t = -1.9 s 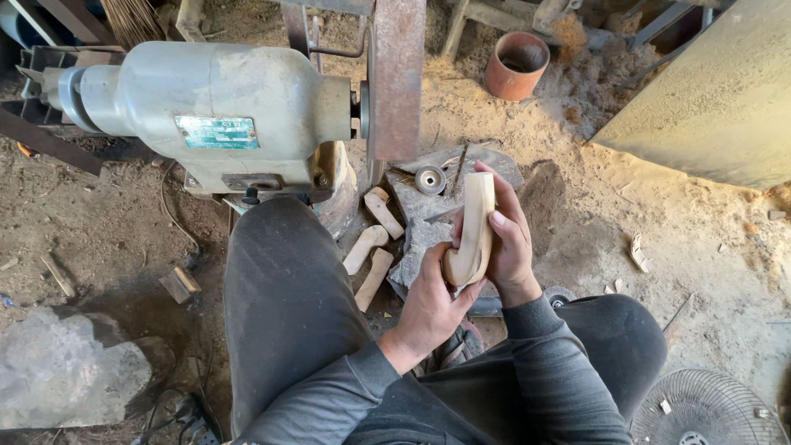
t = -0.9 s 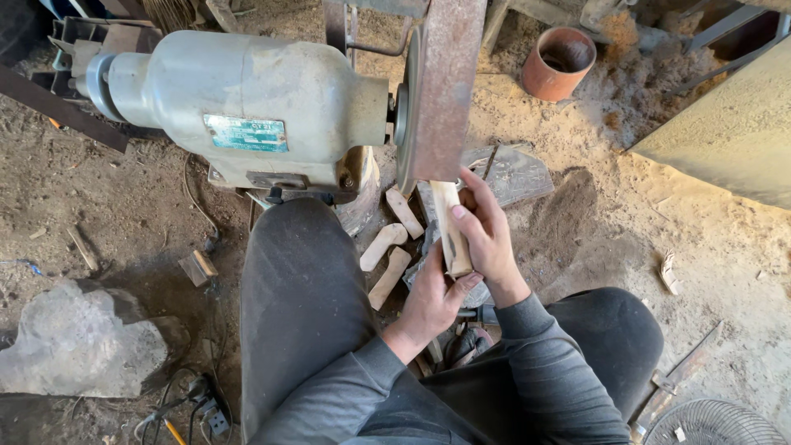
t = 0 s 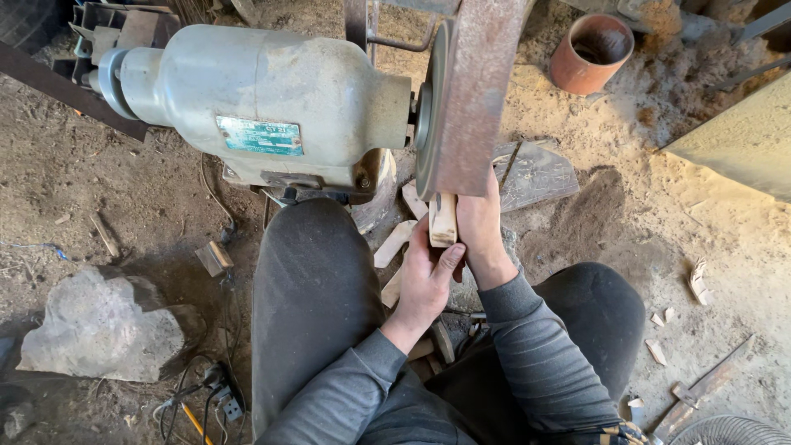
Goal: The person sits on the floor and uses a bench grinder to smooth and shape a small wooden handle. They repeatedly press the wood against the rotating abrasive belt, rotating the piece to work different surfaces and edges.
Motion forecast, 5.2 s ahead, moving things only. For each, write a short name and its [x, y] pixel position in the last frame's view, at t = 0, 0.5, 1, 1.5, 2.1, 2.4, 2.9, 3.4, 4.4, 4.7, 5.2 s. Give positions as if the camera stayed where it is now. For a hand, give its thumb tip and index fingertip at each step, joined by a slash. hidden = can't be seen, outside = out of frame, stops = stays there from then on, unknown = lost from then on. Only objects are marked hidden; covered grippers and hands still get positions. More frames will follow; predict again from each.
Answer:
curved pale wooden handle: [442, 218] [450, 216] [531, 223] [502, 216] [447, 222] [446, 221] [453, 210] [452, 205] [447, 204] [479, 212] [457, 219]
left hand: [461, 245]/[450, 212] [467, 232]/[455, 217] [481, 236]/[473, 193] [485, 245]/[467, 234] [473, 246]/[442, 223] [474, 242]/[458, 233] [468, 218]/[475, 234] [472, 203]/[485, 246] [455, 224]/[472, 246] [496, 274]/[490, 288] [469, 254]/[476, 280]
right hand: [456, 170]/[453, 158] [466, 161]/[456, 159] [533, 198]/[511, 204] [551, 201]/[505, 197] [475, 167]/[462, 150] [457, 161]/[461, 142] [458, 140]/[461, 118] [460, 125]/[465, 109] [469, 129]/[460, 121] [529, 167]/[497, 154] [485, 160]/[474, 141]

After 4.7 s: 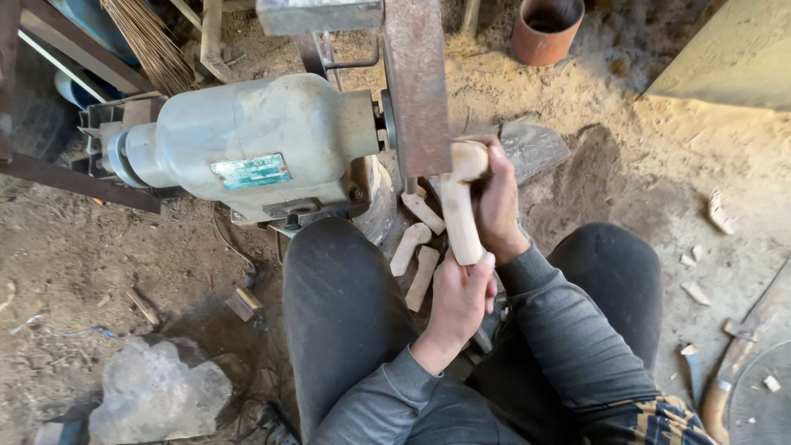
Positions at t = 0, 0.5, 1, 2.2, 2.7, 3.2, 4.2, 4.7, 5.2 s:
curved pale wooden handle: [459, 204] [442, 216] [436, 205] [479, 197] [521, 250] [500, 219] [440, 217] [425, 223] [422, 223]
left hand: [489, 256]/[489, 272] [460, 245]/[475, 268] [441, 201]/[462, 222] [445, 230]/[469, 236] [456, 234]/[470, 222] [489, 247]/[473, 214] [449, 247]/[455, 239] [433, 242]/[437, 235] [431, 232]/[435, 230]
right hand: [492, 150]/[461, 147] [453, 155]/[440, 141] [425, 146]/[428, 133] [545, 170]/[515, 144] [576, 239]/[525, 243] [519, 224]/[492, 221] [442, 161]/[434, 151] [415, 173]/[422, 132] [407, 171]/[417, 133]

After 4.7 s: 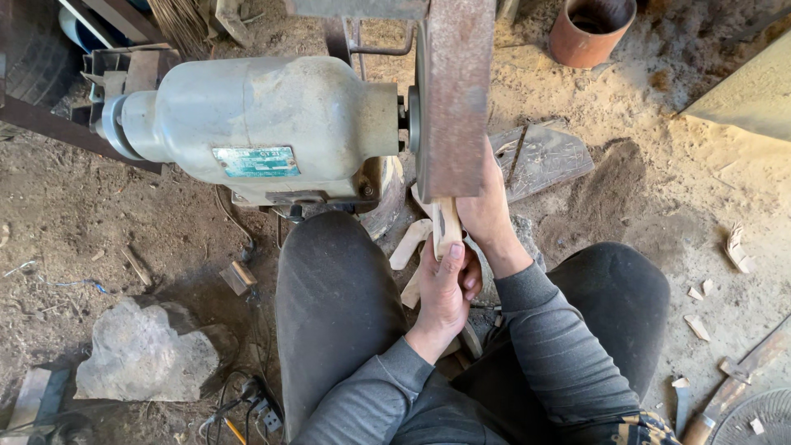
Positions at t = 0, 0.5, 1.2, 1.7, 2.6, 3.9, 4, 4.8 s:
curved pale wooden handle: [447, 222] [444, 222] [441, 220] [442, 216] [446, 209] [525, 242] [523, 239] [511, 236]
left hand: [455, 245]/[457, 236] [455, 235]/[456, 231] [455, 211]/[458, 216] [452, 206]/[458, 217] [454, 222]/[461, 221] [495, 291]/[492, 251] [497, 290]/[490, 249] [526, 306]/[503, 258]
right hand: [445, 167]/[459, 123] [436, 162]/[453, 122] [462, 122]/[452, 107] [452, 120]/[451, 101] [439, 146]/[465, 92] [567, 207]/[553, 174] [553, 210]/[549, 172] [528, 209]/[545, 168]

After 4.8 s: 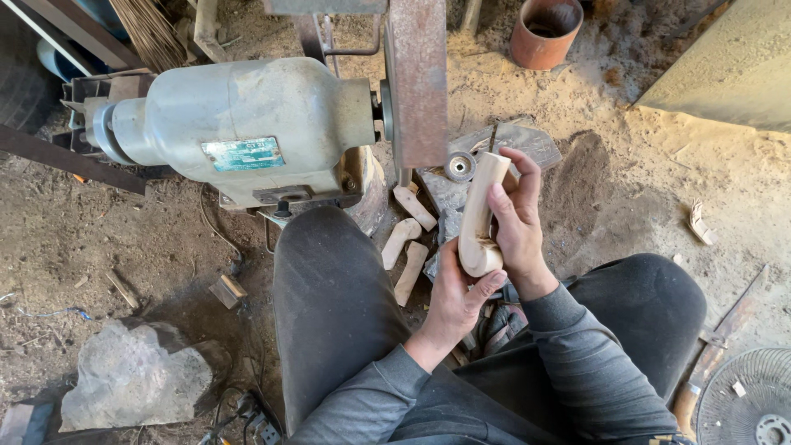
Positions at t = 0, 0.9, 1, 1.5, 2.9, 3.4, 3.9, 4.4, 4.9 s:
curved pale wooden handle: [481, 213] [420, 213] [419, 210] [415, 208] hidden hidden hidden [420, 211] [518, 243]
left hand: [500, 276]/[477, 237] [438, 226]/[452, 250] [437, 219]/[448, 244] [430, 198]/[445, 234] [433, 196]/[437, 204] [431, 199]/[435, 204] [426, 193]/[439, 218] [441, 240]/[455, 265] [500, 289]/[501, 262]
right hand: [492, 186]/[504, 147] [425, 166]/[429, 125] [418, 163]/[426, 119] [425, 139]/[414, 133] [412, 133]/[410, 131] [410, 136]/[420, 126] [408, 135]/[414, 116] [431, 167]/[436, 132] [575, 218]/[555, 191]

